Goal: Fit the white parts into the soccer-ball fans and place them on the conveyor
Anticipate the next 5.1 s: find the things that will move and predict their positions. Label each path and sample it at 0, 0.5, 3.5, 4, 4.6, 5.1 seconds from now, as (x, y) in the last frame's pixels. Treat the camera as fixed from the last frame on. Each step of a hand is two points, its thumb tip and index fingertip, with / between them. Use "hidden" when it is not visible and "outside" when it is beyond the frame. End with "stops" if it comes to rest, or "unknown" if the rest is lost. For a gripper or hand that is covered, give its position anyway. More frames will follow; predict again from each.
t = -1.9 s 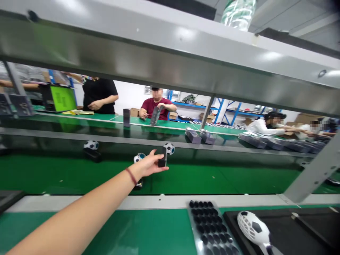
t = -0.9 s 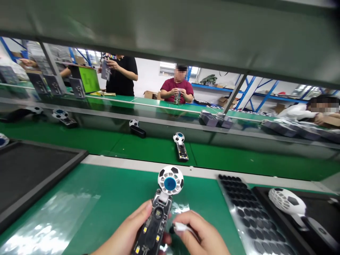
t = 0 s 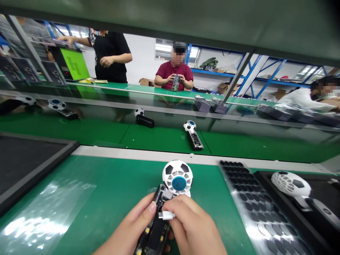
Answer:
soccer-ball fan with black handle: (165, 204) (164, 205) (175, 118) stops
soccer-ball fan with black handle: (143, 118) (143, 118) (179, 149) (168, 211) stops
white USB plug: (166, 215) (164, 213) hidden (198, 223) (180, 223) (176, 224)
left hand: (159, 200)/(160, 192) (159, 203)/(161, 193) (183, 152)/(174, 142) (173, 250)/(159, 195) (172, 253)/(159, 199) (170, 251)/(158, 197)

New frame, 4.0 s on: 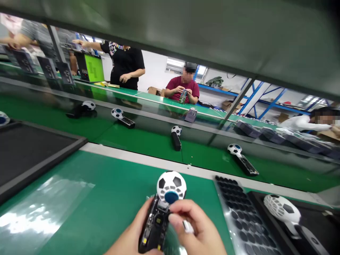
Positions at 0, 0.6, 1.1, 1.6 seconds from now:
white USB plug: (188, 227) (171, 227) (167, 227) (164, 229)
left hand: (161, 252)/(154, 200) outside/(153, 203) (158, 254)/(153, 202) outside/(155, 203)
right hand: (174, 209)/(171, 207) (169, 226)/(162, 228) stops

